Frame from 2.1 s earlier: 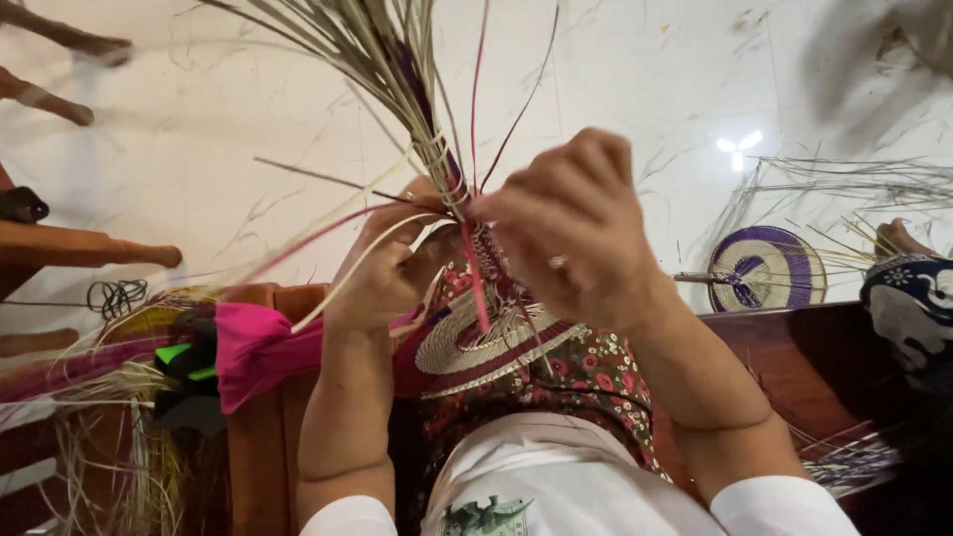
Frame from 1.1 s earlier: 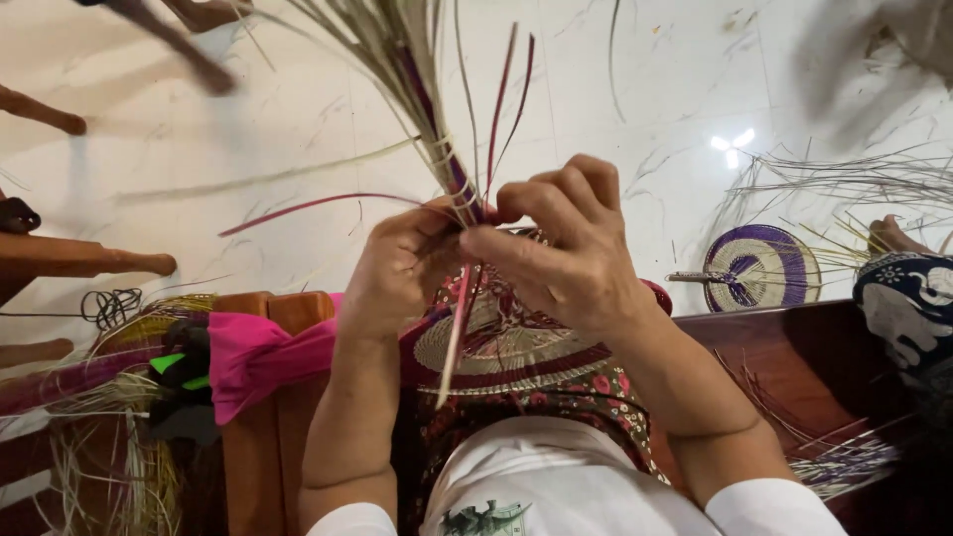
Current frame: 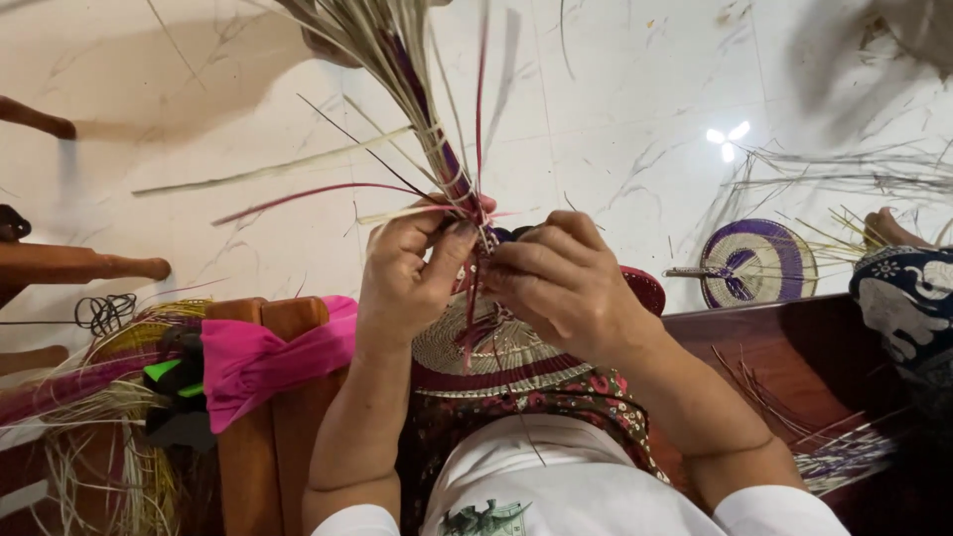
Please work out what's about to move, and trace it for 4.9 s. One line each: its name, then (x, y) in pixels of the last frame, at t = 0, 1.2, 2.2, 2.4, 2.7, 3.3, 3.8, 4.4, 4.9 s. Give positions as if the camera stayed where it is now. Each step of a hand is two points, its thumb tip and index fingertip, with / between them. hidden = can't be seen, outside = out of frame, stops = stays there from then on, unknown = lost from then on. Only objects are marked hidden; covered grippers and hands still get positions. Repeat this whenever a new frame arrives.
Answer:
red and cream woven fan with loose strands at its handle: (494, 310) (512, 302) (511, 303) (511, 302) (508, 316) (512, 296) (505, 312) (494, 306) (488, 310)
left hand: (480, 221)/(484, 237) (486, 236)/(500, 219) (477, 253)/(486, 232) (482, 249)/(489, 230) (481, 240)/(481, 250) (489, 238)/(513, 229) (481, 254)/(500, 229) (472, 252)/(476, 257) (462, 257)/(475, 252)
right hand: (486, 289)/(486, 284) (501, 241)/(507, 228) (476, 209)/(500, 188) (483, 205)/(500, 196) (481, 258)/(490, 256) (564, 263)/(567, 240) (483, 262)/(469, 258) (469, 222)/(463, 203) (469, 279)/(476, 254)

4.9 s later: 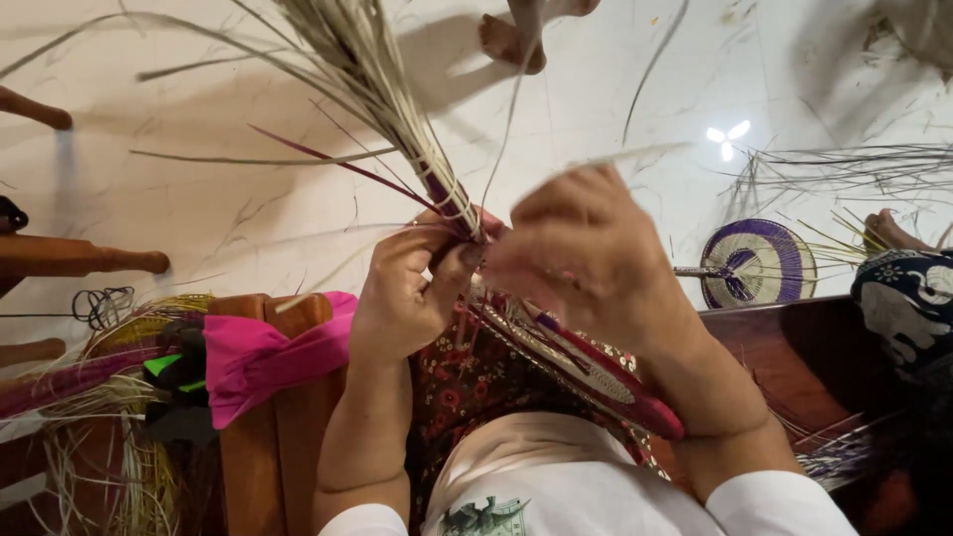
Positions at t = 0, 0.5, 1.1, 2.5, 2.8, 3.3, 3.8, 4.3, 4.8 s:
red and cream woven fan with loose strands at its handle: (499, 310) (490, 297) (485, 312) (496, 299) (502, 306) (425, 301) (530, 312) (522, 332) (363, 340)
left hand: (472, 255)/(485, 250) (452, 265)/(467, 259) (435, 268)/(449, 250) (456, 237)/(481, 210) (417, 220)/(434, 215) (323, 219)/(300, 204) (481, 250)/(488, 230) (534, 259)/(555, 245) (278, 304)/(276, 277)
right hand: (482, 278)/(489, 253) (495, 268)/(484, 222) (455, 275)/(452, 267) (475, 186)/(475, 188) (564, 201)/(565, 195) (659, 362)/(657, 361) (675, 341)/(669, 334) (646, 348)/(643, 334) (583, 326)/(587, 328)

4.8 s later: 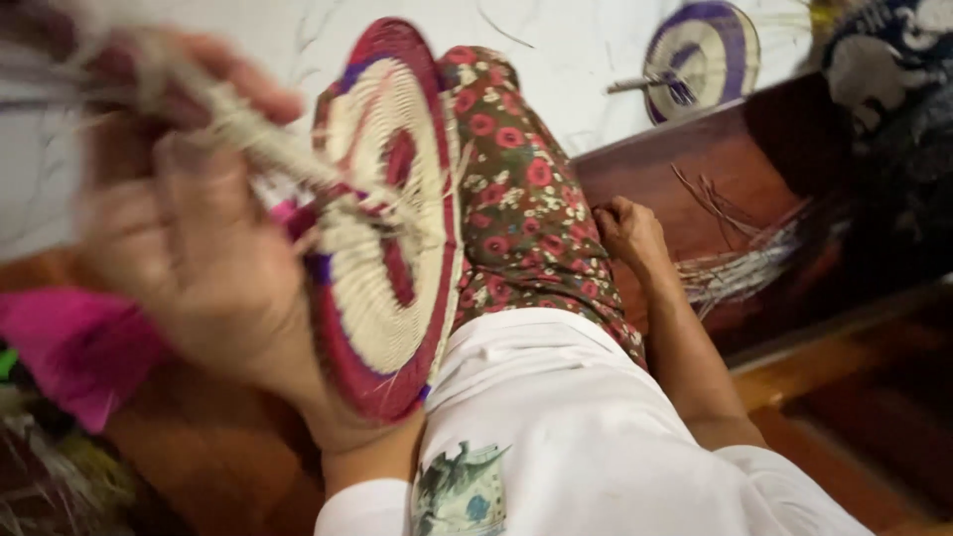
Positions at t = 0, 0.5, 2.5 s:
red and cream woven fan with loose strands at its handle: (380, 208) (248, 265) (445, 279)
left hand: (217, 126)/(206, 70) outside (417, 157)/(450, 141)
right hand: (603, 215)/(604, 218) (556, 162)/(558, 138) outside

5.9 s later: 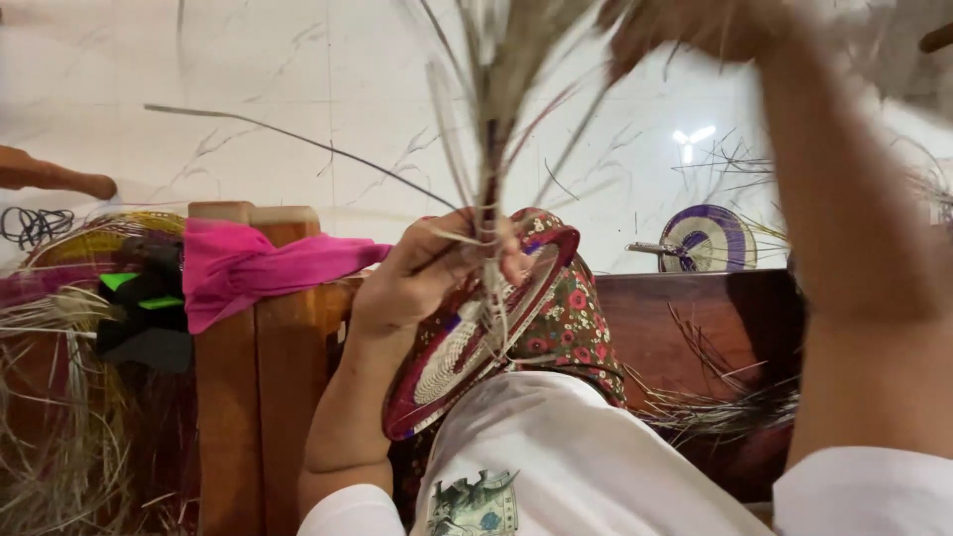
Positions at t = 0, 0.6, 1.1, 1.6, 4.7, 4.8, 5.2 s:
red and cream woven fan with loose strands at its handle: (484, 310) (489, 308) (482, 303) (488, 298) (586, 282) (579, 270) (455, 304)
left hand: (485, 255)/(515, 258) (453, 265)/(483, 273) (457, 248)/(475, 255) (461, 232)/(483, 238) (649, 203)/(681, 190) (632, 185)/(662, 151) (444, 230)/(461, 195)

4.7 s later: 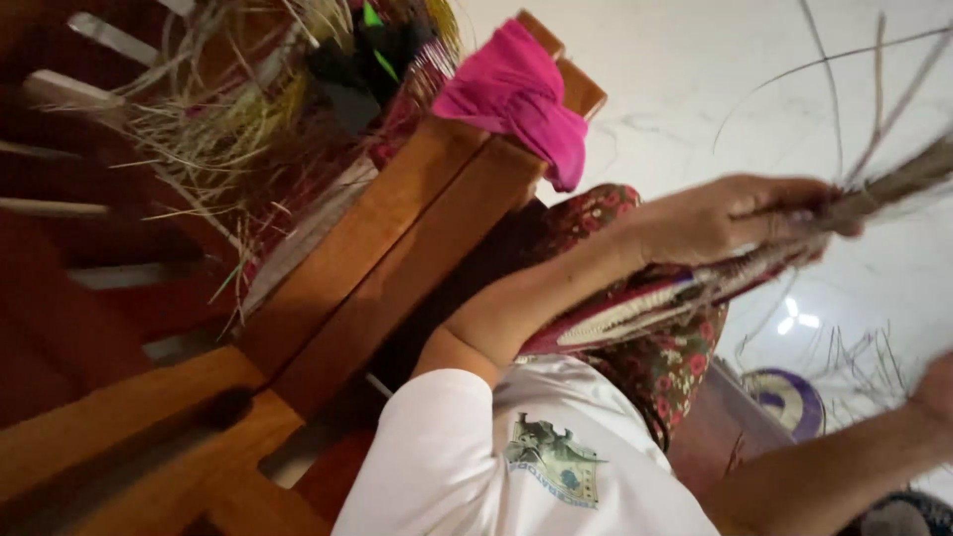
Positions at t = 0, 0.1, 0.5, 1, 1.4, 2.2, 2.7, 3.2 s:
red and cream woven fan with loose strands at its handle: (700, 290) (694, 276) (572, 270) (582, 268) (586, 277) (589, 289) (594, 286) (605, 288)
left hand: (811, 228)/(855, 224) (798, 203)/(842, 177) (591, 190)/(619, 159) (594, 200)/(610, 185) (603, 215)/(615, 197) (601, 201)/(590, 202) (634, 198)/(617, 208) (580, 210)/(592, 205)

